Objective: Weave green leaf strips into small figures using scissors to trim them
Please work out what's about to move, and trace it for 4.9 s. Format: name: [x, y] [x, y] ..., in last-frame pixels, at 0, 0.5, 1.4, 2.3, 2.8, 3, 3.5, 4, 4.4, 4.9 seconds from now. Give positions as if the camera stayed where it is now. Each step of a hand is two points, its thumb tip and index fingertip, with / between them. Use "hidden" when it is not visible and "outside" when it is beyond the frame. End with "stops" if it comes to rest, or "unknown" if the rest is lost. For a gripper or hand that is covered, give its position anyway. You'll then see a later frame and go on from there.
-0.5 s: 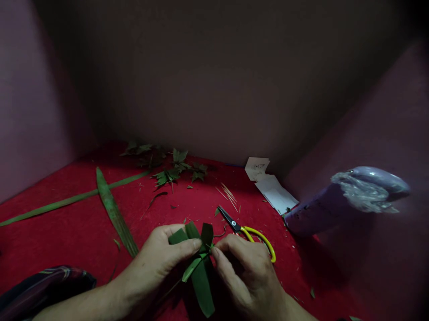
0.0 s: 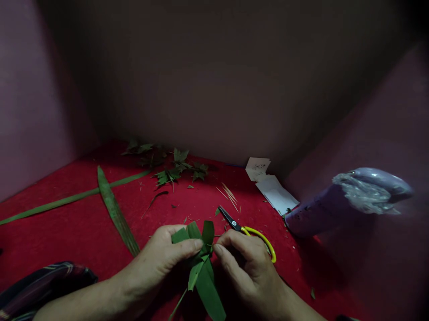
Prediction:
left hand: [205, 242]/[204, 249] [208, 244]/[208, 252] [208, 242]/[214, 236] [206, 240]/[207, 232] [207, 241]/[208, 234] [207, 241]/[208, 235] [211, 247]/[208, 252] [206, 240]/[208, 238] stops
right hand: [220, 248]/[223, 265] [220, 253]/[220, 268] [223, 248]/[216, 254] [221, 249]/[216, 257] [223, 252]/[216, 256] [221, 249]/[215, 255] [221, 256]/[216, 263] [221, 249]/[218, 257] [221, 249]/[220, 258] [220, 249]/[220, 260]

